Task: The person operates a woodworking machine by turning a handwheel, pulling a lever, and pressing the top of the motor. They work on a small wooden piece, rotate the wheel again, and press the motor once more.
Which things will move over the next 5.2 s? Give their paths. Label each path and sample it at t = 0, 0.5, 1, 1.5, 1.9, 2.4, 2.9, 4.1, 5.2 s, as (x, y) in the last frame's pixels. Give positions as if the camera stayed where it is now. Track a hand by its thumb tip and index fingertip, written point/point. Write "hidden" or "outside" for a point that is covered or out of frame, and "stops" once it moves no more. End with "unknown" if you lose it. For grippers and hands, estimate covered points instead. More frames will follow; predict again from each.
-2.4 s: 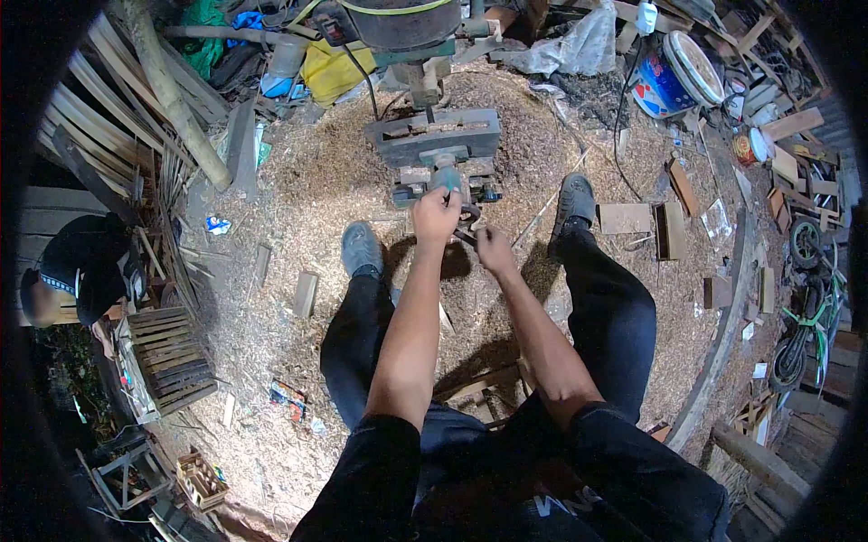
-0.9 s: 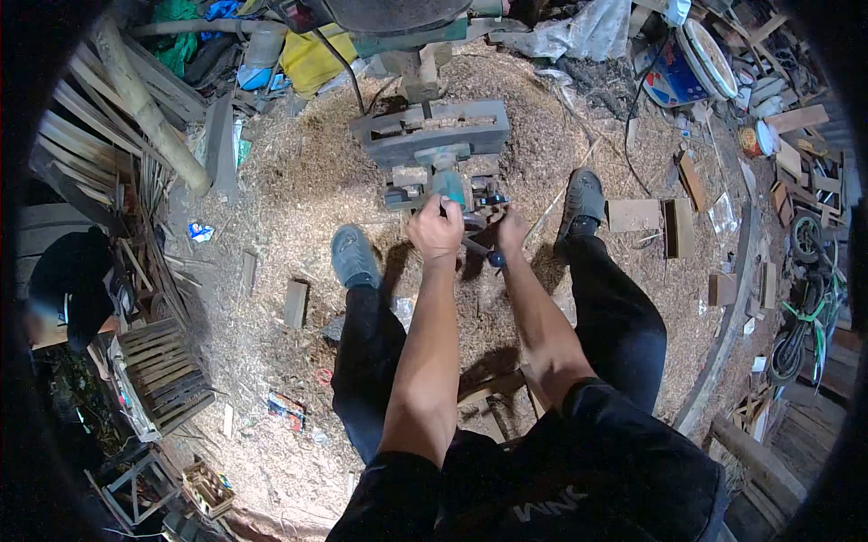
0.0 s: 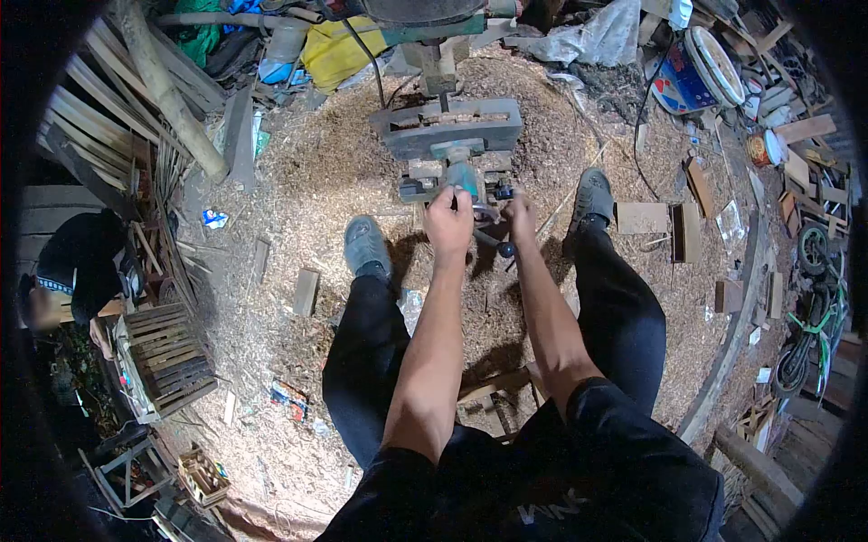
round metal handwheel: (473, 217) (475, 214) (473, 216) (472, 214) (474, 215) (474, 215) (472, 214) (492, 212) (428, 220)
metal lever with black ball knob: (492, 243) (492, 243) (492, 243) (492, 243) (492, 243) (492, 243) hidden (495, 247) (415, 244)
grey and teal sliding vise table: (453, 142) (453, 142) (453, 142) (453, 142) (453, 142) (453, 142) (453, 142) (482, 143) (428, 144)
left hand: (460, 189)/(458, 197) (464, 188)/(462, 197) (458, 190)/(457, 199) (460, 188)/(458, 197) (458, 189)/(457, 199) (459, 189)/(457, 199) (456, 186)/(456, 199) (467, 194)/(473, 203) (412, 264)/(397, 246)
right hand: (517, 193)/(513, 195) (519, 192)/(518, 196) (518, 190)/(504, 195) (520, 191)/(515, 196) (510, 191)/(507, 196) (505, 185)/(508, 188) (513, 204)/(517, 206) (507, 240)/(513, 254) (475, 244)/(475, 250)

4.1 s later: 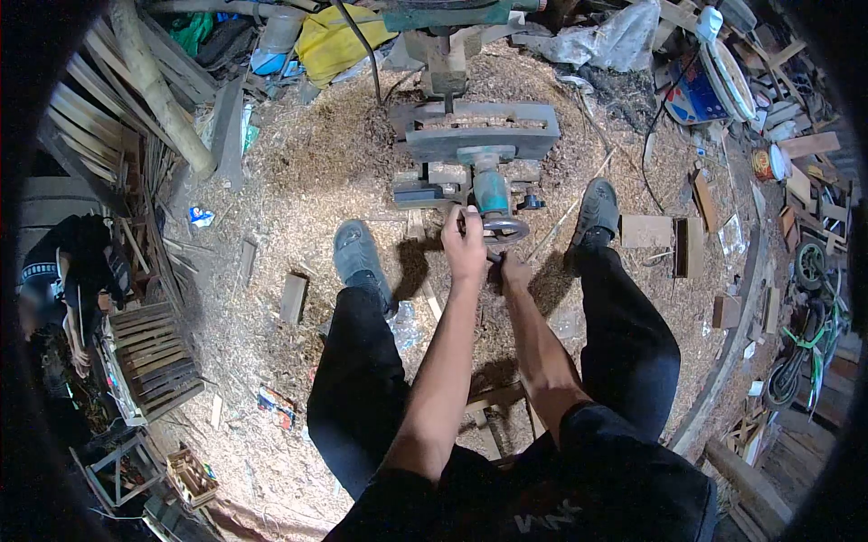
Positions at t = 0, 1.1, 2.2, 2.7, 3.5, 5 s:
round metal handwheel: (496, 228) (425, 233) (425, 233) (425, 233) (425, 233) (456, 220)
metal lever with black ball knob: (494, 257) (410, 256) (419, 254) (423, 251) (411, 258) hidden
grey and teal sliding vise table: (484, 146) (425, 149) (416, 147) (420, 144) (429, 149) (444, 149)
left hand: (471, 208)/(476, 218) (406, 276)/(390, 256) (421, 261)/(410, 255) (403, 252)/(408, 266) (397, 262)/(388, 265) (430, 207)/(430, 194)
right hand: (506, 250)/(511, 265) (475, 257)/(474, 263) (475, 284)/(477, 287) (491, 285)/(494, 284) (491, 260)/(486, 264) (482, 211)/(475, 212)

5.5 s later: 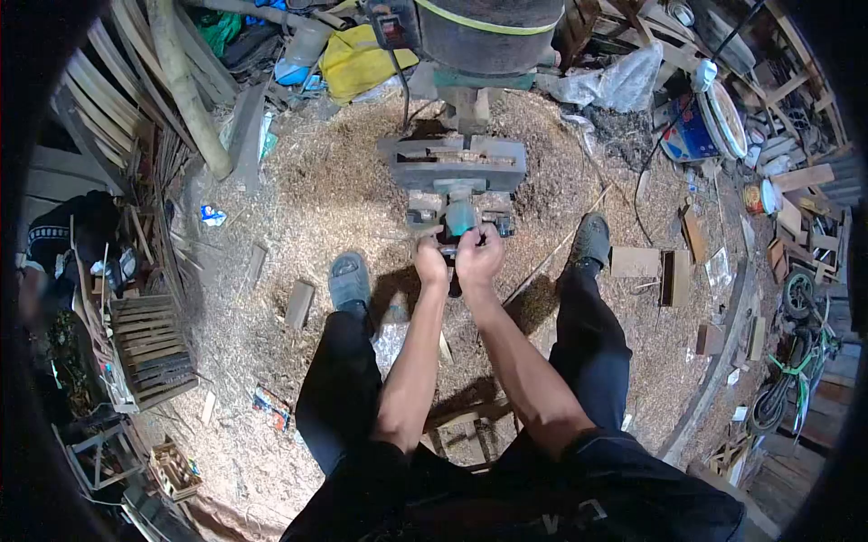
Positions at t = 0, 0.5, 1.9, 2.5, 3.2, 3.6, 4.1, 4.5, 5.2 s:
small wooden workpiece: (457, 157) (457, 157) (457, 157) (457, 157) (457, 157) (457, 157) (457, 157) (446, 163) (433, 162)
left hand: (433, 235)/(442, 230) (428, 233)/(441, 235) (425, 236)/(448, 241) (420, 237)/(431, 243) (424, 233)/(445, 241) (426, 232)/(444, 239) (447, 219)/(439, 216) (451, 219)/(445, 212) (449, 224)/(445, 219)
right hand: (473, 232)/(475, 235) (472, 224)/(482, 225) (467, 229)/(473, 227) (502, 229)/(497, 229) (474, 223)/(486, 215) (504, 210)/(503, 209) (526, 200)/(535, 201) (499, 156)/(505, 161) (482, 158)/(491, 158)

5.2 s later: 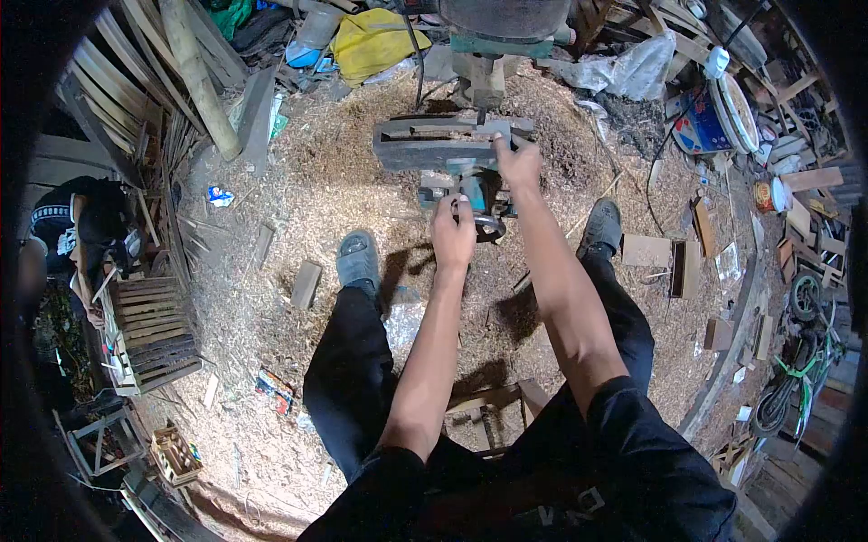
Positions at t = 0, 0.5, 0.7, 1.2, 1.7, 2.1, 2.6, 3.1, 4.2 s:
round metal handwheel: (477, 226) (477, 227) (458, 224) (458, 224) (457, 228) (476, 230) stops
metal lever with black ball knob: hidden hidden hidden (430, 253) (435, 249) (489, 260) stops
grey and teal sliding vise table: (464, 156) (464, 156) (464, 156) (446, 158) (452, 158) (469, 159) stops
left hand: (462, 199)/(457, 195) (464, 210)/(448, 199) (459, 225)/(440, 211) (408, 250)/(401, 248) (416, 249)/(412, 257) (501, 263)/(480, 258) (420, 230)/(435, 238) (419, 228)/(413, 234) (426, 232)/(402, 230)
right hand: (497, 134)/(505, 136) (506, 138)/(518, 139) (507, 178)/(514, 179) (487, 215)/(485, 215) (475, 196)/(476, 200) (516, 205)/(514, 214) (514, 206)/(511, 212) (533, 159)/(490, 154) (580, 167)/(544, 135)

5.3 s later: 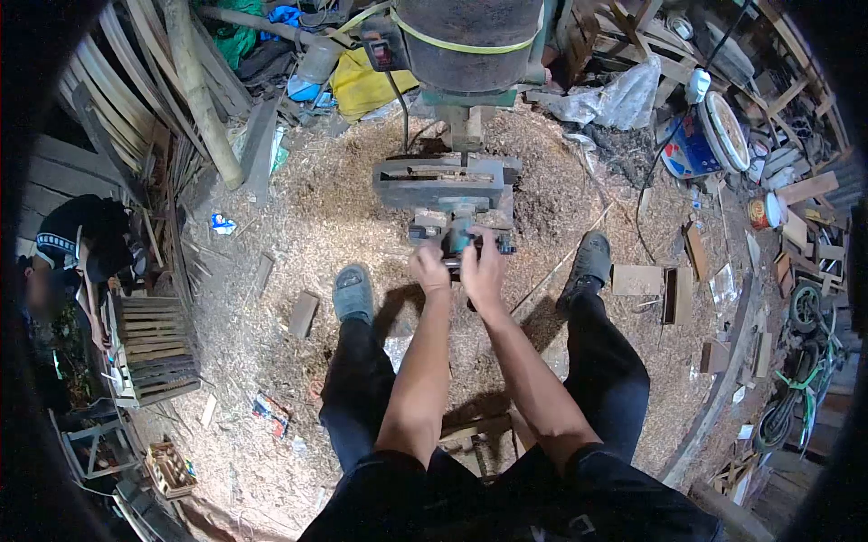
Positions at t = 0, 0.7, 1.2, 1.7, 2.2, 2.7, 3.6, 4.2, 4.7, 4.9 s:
left hand: (426, 243)/(437, 247) (467, 237)/(462, 243) (454, 239)/(451, 250) (448, 237)/(451, 257) (483, 243)/(470, 249) (457, 232)/(454, 248) (383, 77)/(347, 45) (366, 47)/(344, 28) outside outside
right hand: (473, 244)/(473, 233) (498, 253)/(473, 253) (492, 246)/(476, 250) (481, 242)/(475, 256) (501, 250)/(482, 245) (494, 259)/(472, 255) (527, 150)/(531, 150) (548, 58)/(538, 69) outside outside

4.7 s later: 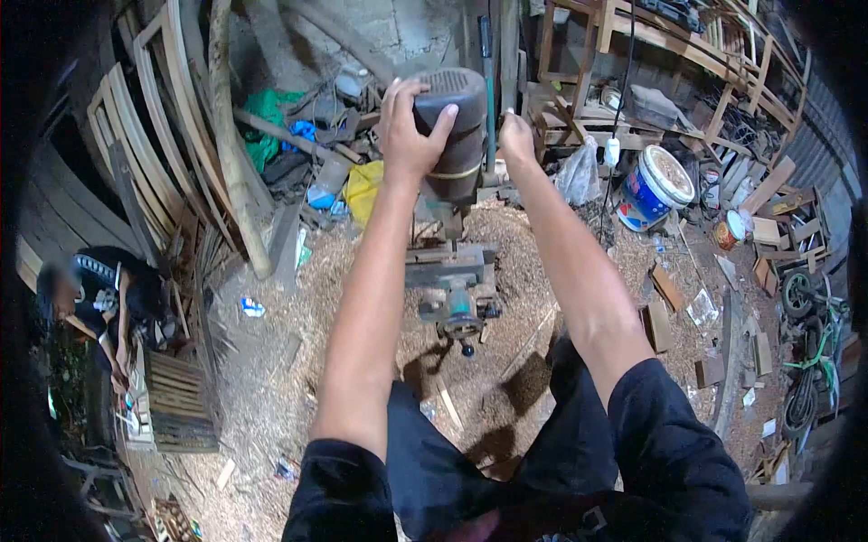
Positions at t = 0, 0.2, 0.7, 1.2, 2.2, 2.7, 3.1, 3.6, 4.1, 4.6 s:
long teal feed lever with black grip: (488, 88) (488, 88) (492, 93) (510, 128) (520, 175) (523, 222) (519, 238) (502, 136) (493, 136) (493, 136)
left hand: (452, 108)/(425, 87) (454, 103)/(428, 87) (454, 114)/(426, 95) (461, 179)/(428, 137) (438, 255)/(439, 242) (431, 282)/(434, 272) (420, 284)/(424, 274) (438, 306)/(437, 298) (476, 350)/(467, 341) (466, 359)/(465, 348)
right hand: (509, 108)/(499, 119) (490, 83)/(480, 111) (488, 4)/(485, 29) (509, 55)/(499, 80) (537, 149)/(524, 182) (540, 221)/(528, 237) (537, 259)/(523, 271) (535, 71)/(525, 71) (480, 331)/(484, 326) (486, 328)/(494, 326)

